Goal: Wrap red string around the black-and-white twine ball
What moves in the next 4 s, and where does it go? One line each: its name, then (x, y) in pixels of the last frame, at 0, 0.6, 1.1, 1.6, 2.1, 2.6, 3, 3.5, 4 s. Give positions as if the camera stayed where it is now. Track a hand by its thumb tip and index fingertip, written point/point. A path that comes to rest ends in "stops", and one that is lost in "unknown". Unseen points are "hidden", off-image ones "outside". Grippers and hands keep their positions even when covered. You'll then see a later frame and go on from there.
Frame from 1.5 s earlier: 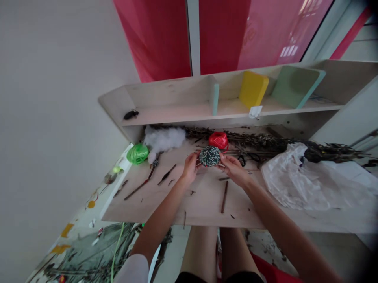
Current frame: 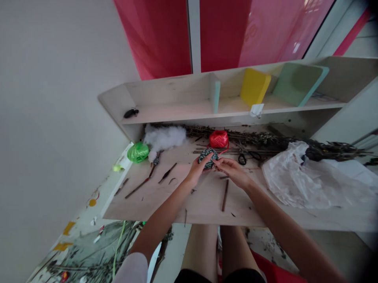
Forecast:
black-and-white twine ball: (208, 158) (206, 157) (204, 154) (202, 153) (201, 153) (202, 155) (207, 158) (217, 170) (217, 174)
red string: (221, 153) (219, 155) (218, 156) (215, 157) (219, 163) (218, 163) (220, 160) stops
left hand: (211, 155)/(212, 155) (197, 150)/(207, 150) (194, 148)/(206, 148) (191, 148)/(206, 148) (193, 148)/(199, 146) (209, 156)/(201, 150) (215, 165)/(207, 151) (220, 181)/(221, 160) (217, 187)/(222, 162)

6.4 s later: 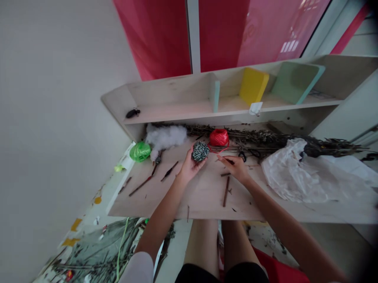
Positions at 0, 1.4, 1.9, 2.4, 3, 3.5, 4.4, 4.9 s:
black-and-white twine ball: (200, 152) (207, 156) (212, 160) (215, 163) (222, 169) (223, 173) stops
left hand: (193, 148)/(200, 147) (214, 164)/(206, 148) (212, 169)/(216, 153) (211, 173)/(218, 156) (225, 183)/(225, 157) (226, 188)/(224, 163) (228, 185)/(224, 161) (229, 188)/(226, 162)

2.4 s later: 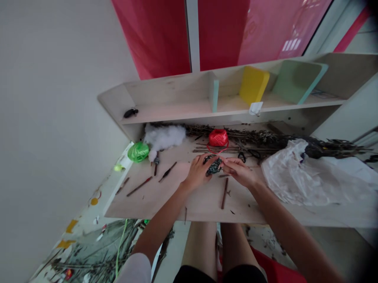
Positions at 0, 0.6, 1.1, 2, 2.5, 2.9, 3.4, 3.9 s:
black-and-white twine ball: (213, 164) (220, 170) (222, 175) (222, 172) (223, 175) (216, 163) (202, 153) (186, 147)
red string: (219, 155) (225, 150) (225, 151) (224, 152) (225, 151) (226, 151) (225, 150) (220, 156)
left hand: (210, 174)/(217, 157) (224, 185)/(223, 158) (225, 190)/(223, 164) (227, 188)/(222, 162) (228, 190)/(225, 163) (222, 178)/(212, 154) (206, 162)/(199, 147) (178, 145)/(190, 143)
right hand: (225, 160)/(221, 167) (231, 152)/(229, 158) (231, 153)/(228, 159) (227, 155)/(224, 159) (228, 152)/(224, 157) (228, 153)/(226, 156) (234, 151)/(233, 153) (220, 162)/(219, 163)

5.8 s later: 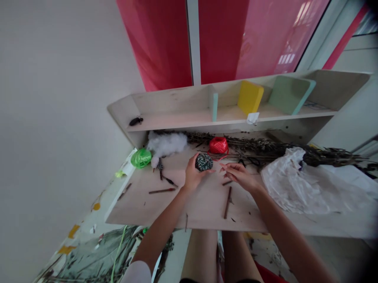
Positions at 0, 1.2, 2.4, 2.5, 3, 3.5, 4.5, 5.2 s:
black-and-white twine ball: (204, 162) (210, 172) (218, 180) (219, 179) (220, 183) (202, 158) (211, 167) (219, 181)
left hand: (212, 171)/(199, 153) (215, 184)/(214, 161) (221, 195)/(222, 170) (221, 193)/(220, 166) (218, 196)/(223, 167) (197, 159)/(199, 154) (218, 179)/(211, 158) (220, 191)/(221, 170)
right hand: (224, 167)/(222, 173) (229, 163)/(228, 167) (224, 165)/(223, 170) (223, 165)/(223, 168) (221, 167)/(226, 170) (215, 171)/(215, 176) (221, 168)/(222, 177) (227, 165)/(227, 172)

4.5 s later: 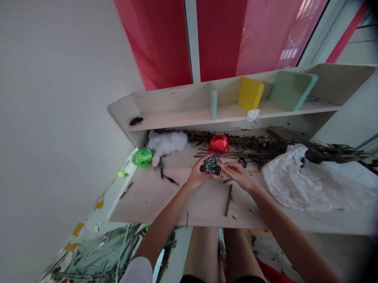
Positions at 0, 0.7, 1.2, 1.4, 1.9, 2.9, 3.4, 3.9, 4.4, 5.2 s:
black-and-white twine ball: (211, 165) (219, 178) (219, 182) (220, 186) (206, 160) (185, 155) (202, 160) (219, 177) (220, 180) (214, 167)
red string: (220, 159) (224, 160) (221, 158) (221, 157) (220, 159) (217, 167) (217, 166) (226, 158) stops
left hand: (218, 177)/(211, 156) (221, 189)/(222, 168) (218, 189)/(220, 168) (220, 191)/(224, 171) (199, 156)/(203, 155) (179, 155)/(190, 152) (204, 158)/(200, 156) (221, 179)/(219, 169) (221, 183)/(221, 171) (207, 164)/(211, 161)
right hand: (221, 166)/(222, 175) (228, 163)/(227, 170) (222, 162)/(223, 167) (226, 160)/(224, 163) (220, 165)/(219, 168) (213, 175)/(214, 182) (217, 172)/(216, 177) (230, 161)/(230, 166) (227, 163)/(229, 167) (224, 161)/(226, 167)

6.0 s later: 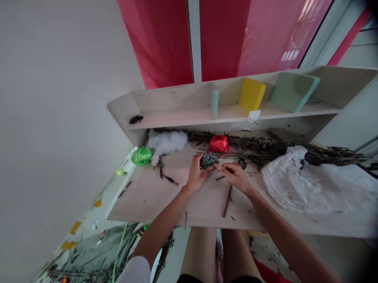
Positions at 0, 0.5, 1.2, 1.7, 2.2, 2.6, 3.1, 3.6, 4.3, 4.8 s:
black-and-white twine ball: (209, 160) (221, 174) (223, 177) (197, 154) (210, 163) (221, 172) (214, 163) (203, 156) (220, 173) (225, 172)
red string: (219, 160) (228, 155) (226, 158) (217, 165) (222, 158) (226, 157) (227, 158) (219, 163) (221, 160) (230, 157)
left hand: (213, 168)/(205, 155) (222, 184)/(220, 165) (218, 184)/(219, 166) (195, 154)/(192, 151) (214, 173)/(208, 155) (222, 185)/(221, 162) (206, 165)/(209, 158) (201, 157)/(198, 154) (221, 183)/(218, 164) (223, 185)/(222, 165)
right hand: (218, 168)/(220, 174) (233, 158)/(234, 164) (229, 159)/(231, 164) (216, 170)/(217, 175) (223, 165)/(223, 170) (230, 160)/(231, 166) (227, 160)/(228, 166) (217, 170)/(217, 174) (224, 165)/(225, 171) (231, 159)/(231, 165)

